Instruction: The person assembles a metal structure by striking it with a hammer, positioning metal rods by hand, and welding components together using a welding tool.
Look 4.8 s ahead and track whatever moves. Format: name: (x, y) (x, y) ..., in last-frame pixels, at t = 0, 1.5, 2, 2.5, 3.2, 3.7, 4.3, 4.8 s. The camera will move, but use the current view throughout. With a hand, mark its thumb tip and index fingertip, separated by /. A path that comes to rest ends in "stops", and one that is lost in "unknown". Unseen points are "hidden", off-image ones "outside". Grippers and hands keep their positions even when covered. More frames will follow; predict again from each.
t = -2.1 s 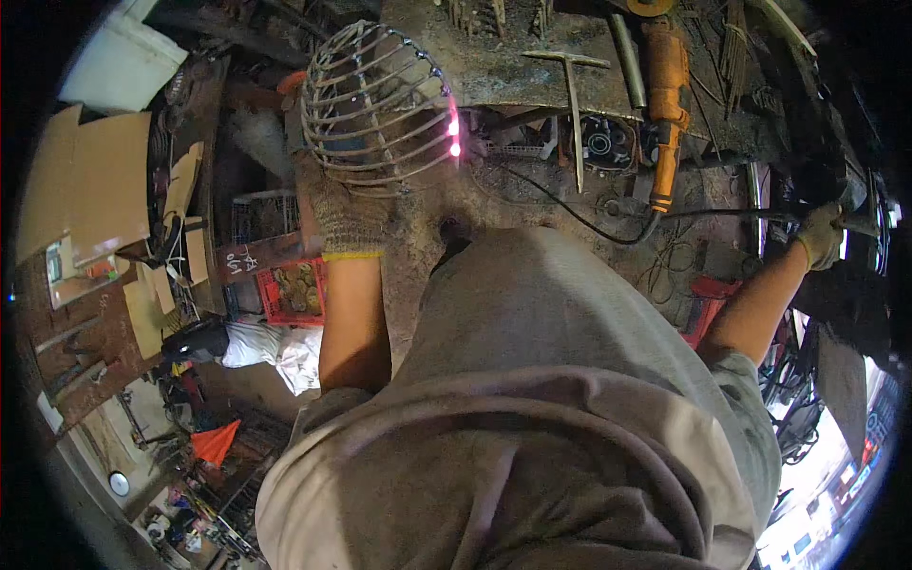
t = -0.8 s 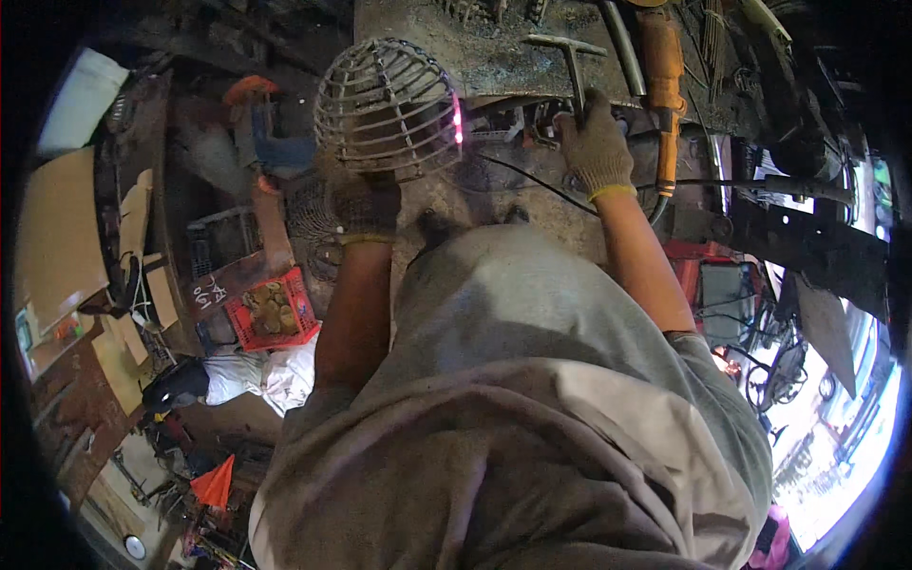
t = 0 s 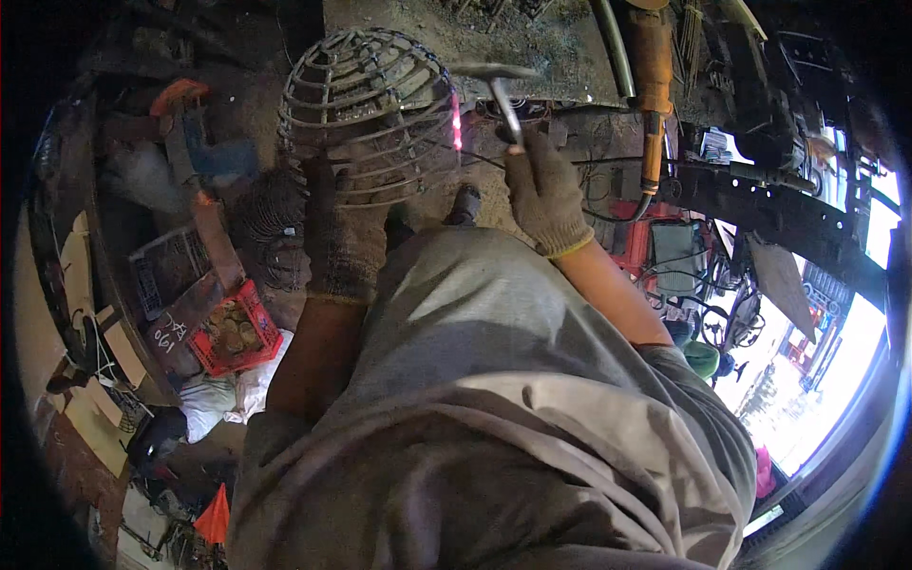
T-shaped metal chipping hammer: (502, 97) (466, 74) (469, 65) (484, 61) (474, 56) (511, 39) (469, 38) (440, 11)
left hand: (319, 166)/(342, 142) (325, 172)/(363, 137) (323, 173)/(350, 147) (327, 174)/(350, 145) (317, 175)/(349, 152) (319, 181)/(359, 156) (321, 173)/(351, 150) (323, 186)/(348, 152)
right hand: (514, 149)/(513, 139) (490, 126)/(492, 114) (485, 116)/(487, 107) (486, 112)/(490, 102) (493, 115)/(498, 102) (509, 99)/(505, 84) (481, 91)/(486, 78) (463, 68)/(472, 55)

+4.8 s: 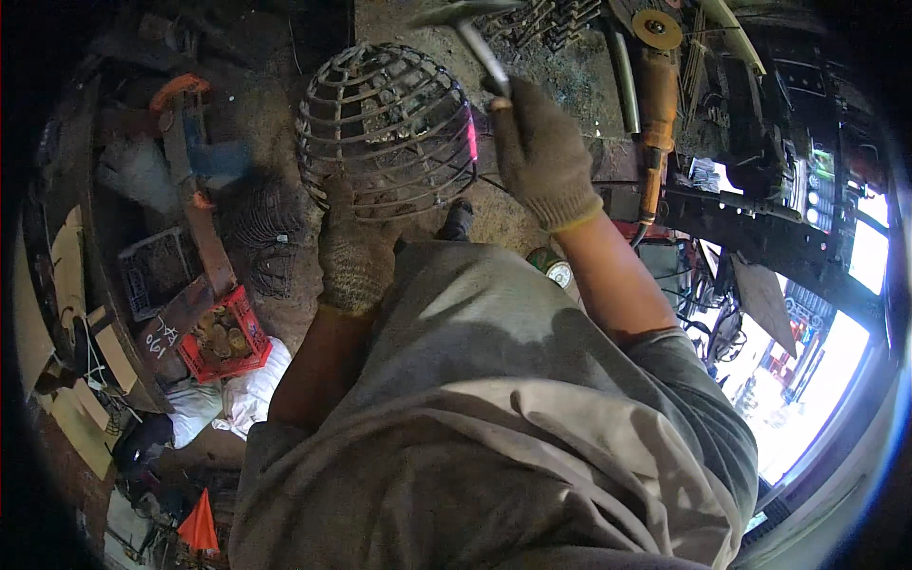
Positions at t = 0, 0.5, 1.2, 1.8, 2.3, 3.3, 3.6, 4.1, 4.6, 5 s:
dome-shaped metal rod cage: (386, 131) (385, 128) (327, 90) (353, 132) (352, 134) (355, 133) (354, 133) (356, 133) (345, 130) (304, 108)
T-shaped metal chipping hammer: (477, 43) (482, 30) (603, 113) (504, 139) (487, 144) (491, 112) (505, 94) (472, 90) (537, 92) (550, 128)
left hand: (339, 203)/(364, 170) (336, 198)/(366, 175) (252, 146)/(273, 121) (283, 152)/(309, 141) (283, 159)/(304, 151) (278, 161)/(304, 146) (276, 163)/(304, 148) (285, 161)/(316, 139) (258, 173)/(290, 150) (199, 173)/(252, 123)
right hand: (494, 103)/(500, 89) (501, 92)/(505, 75) (580, 162)/(564, 169) (514, 193)/(516, 174) (504, 196)/(509, 171) (498, 169)/(502, 146) (501, 154)/(504, 129) (480, 149)/(493, 120) (528, 151)/(525, 138) (544, 182)/(539, 172)

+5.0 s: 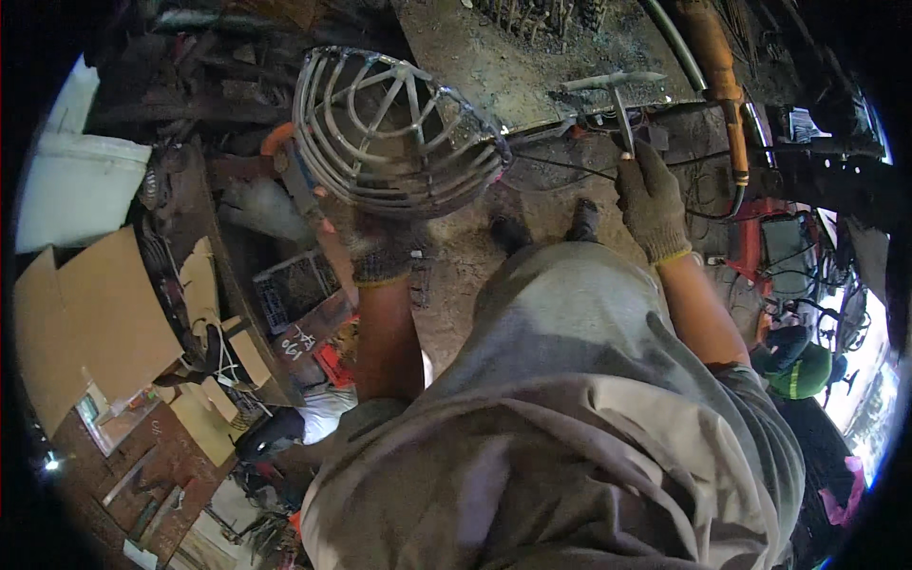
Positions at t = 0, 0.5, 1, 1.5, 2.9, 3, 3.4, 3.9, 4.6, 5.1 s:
dome-shaped metal rod cage: (396, 133) (403, 127) (445, 139) (459, 148) stops
T-shaped metal chipping hammer: (618, 104) (613, 116) (608, 120) (564, 114) (563, 101) (568, 106) (543, 107) (576, 118) (561, 117) (582, 102)
left hand: (316, 196)/(355, 152) (314, 192)/(345, 145) (387, 175)/(407, 159) (402, 191)/(423, 182) (424, 195)/(437, 177) (424, 195)/(438, 177) (408, 198)/(425, 185) (415, 192)/(442, 172) (421, 199)/(453, 182) (423, 189)/(450, 170)
right hand: (626, 157)/(623, 150) (622, 168)/(622, 156) (616, 168)/(615, 160) (583, 166)/(584, 150) (568, 156)/(571, 138) (571, 158)/(573, 139) (566, 157)/(570, 137) (581, 160)/(583, 137) (573, 162)/(577, 137) (589, 156)/(589, 137)

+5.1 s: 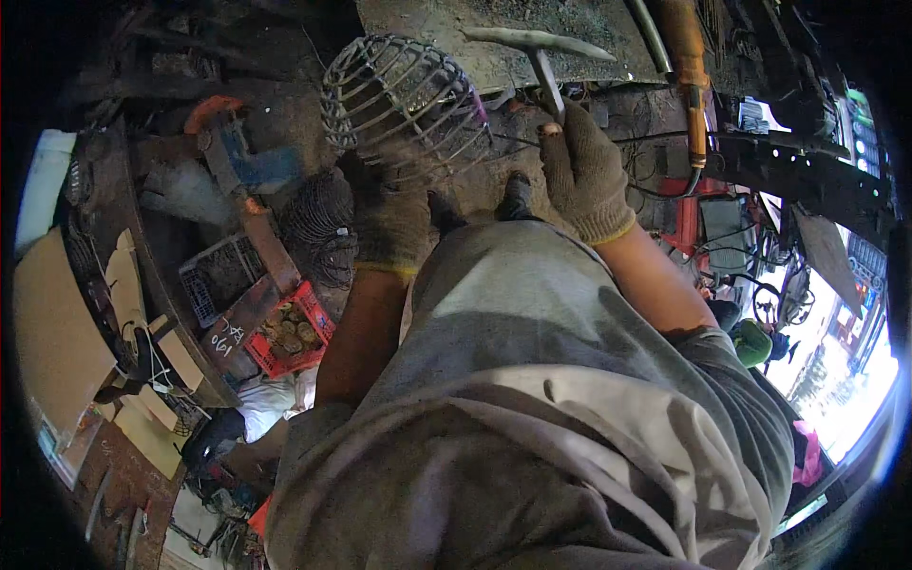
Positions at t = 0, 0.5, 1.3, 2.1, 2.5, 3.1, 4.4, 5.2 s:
T-shaped metal chipping hammer: (544, 70) (515, 81) (561, 60) (527, 90) (520, 59) (510, 57) (592, 71) (578, 91)
left hand: (355, 161)/(386, 140) (367, 156)/(402, 139) (362, 154)/(397, 137) (360, 158)/(396, 138) (359, 163)/(385, 142) (364, 176)/(379, 149) (330, 171)/(360, 165) (323, 173)/(346, 170)
right hand: (547, 127)/(547, 108) (535, 136)/(541, 110) (555, 116)/(555, 106) (540, 145)/(546, 120) (536, 115)/(540, 88) (538, 110)/(543, 81) (580, 120)/(573, 115) (574, 143)/(573, 130)

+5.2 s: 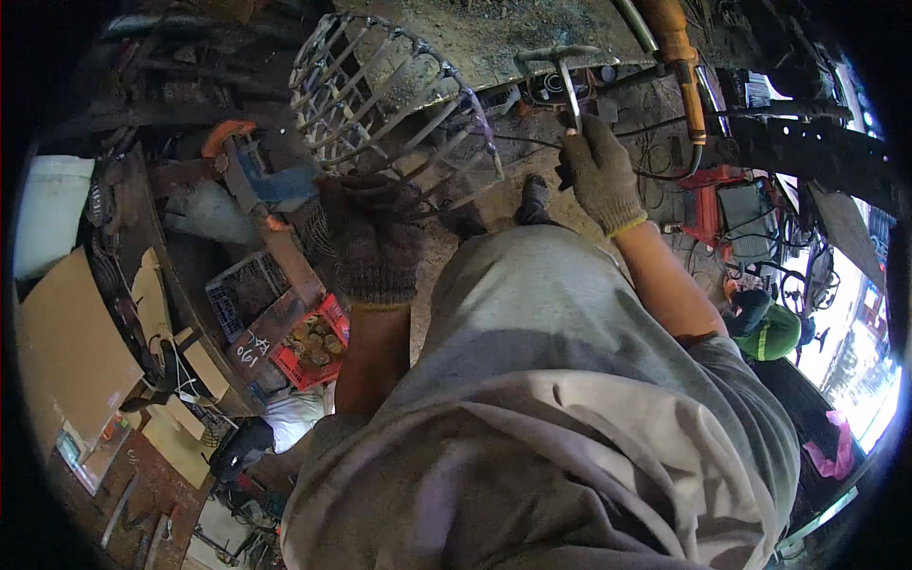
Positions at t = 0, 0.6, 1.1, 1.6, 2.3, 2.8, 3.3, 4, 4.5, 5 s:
T-shaped metal chipping hammer: (566, 81) (517, 62) (480, 73) (486, 64) (496, 85) (494, 76) (502, 67) (502, 75) (499, 95) (489, 85)
left hand: (324, 183)/(344, 177) (355, 161)/(381, 144) (422, 179)/(423, 159) (381, 176)/(390, 151) (387, 152)/(405, 135) (363, 153)/(398, 135) (359, 152)/(387, 140) (381, 154)/(412, 151) (368, 154)/(408, 145) (376, 153)/(407, 140)
right hand: (568, 132)/(567, 121) (535, 122)/(531, 115) (508, 120)/(514, 97) (510, 116)/(513, 99) (522, 133)/(523, 108) (524, 118)/(526, 104) (533, 112)/(529, 85) (518, 119)/(520, 92) (524, 140)/(525, 110) (523, 132)/(523, 100)

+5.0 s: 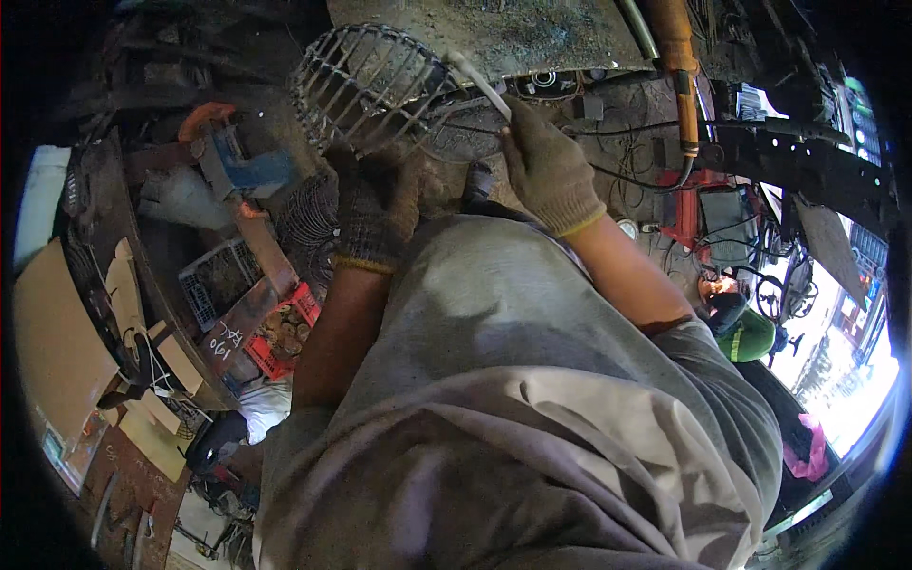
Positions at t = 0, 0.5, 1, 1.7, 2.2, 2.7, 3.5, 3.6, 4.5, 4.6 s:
dome-shaped metal rod cage: (373, 91) (378, 91) (374, 90) (369, 88) (355, 91) (327, 72) (360, 15) (359, 11) outside outside
T-shaped metal chipping hammer: (479, 81) (492, 93) (522, 89) (514, 77) (549, 84) (559, 79) (555, 81) (554, 79) (536, 77) (534, 77)
left hand: (355, 146)/(388, 133) (332, 149)/(380, 134) (331, 147)/(384, 134) (331, 148)/(370, 136) (310, 150)/(324, 173) (220, 139)/(239, 115) (199, 75)/(214, 36) (186, 69)/(212, 30) (171, 66)/(202, 17) (172, 67)/(205, 17)
right hand: (511, 133)/(513, 99) (504, 137)/(508, 107) (522, 138)/(524, 104) (525, 126)/(527, 101) (547, 133)/(542, 126) (553, 123)/(546, 123) (547, 123)/(545, 129) (547, 122)/(545, 128) (534, 116)/(531, 114) (534, 116)/(531, 114)

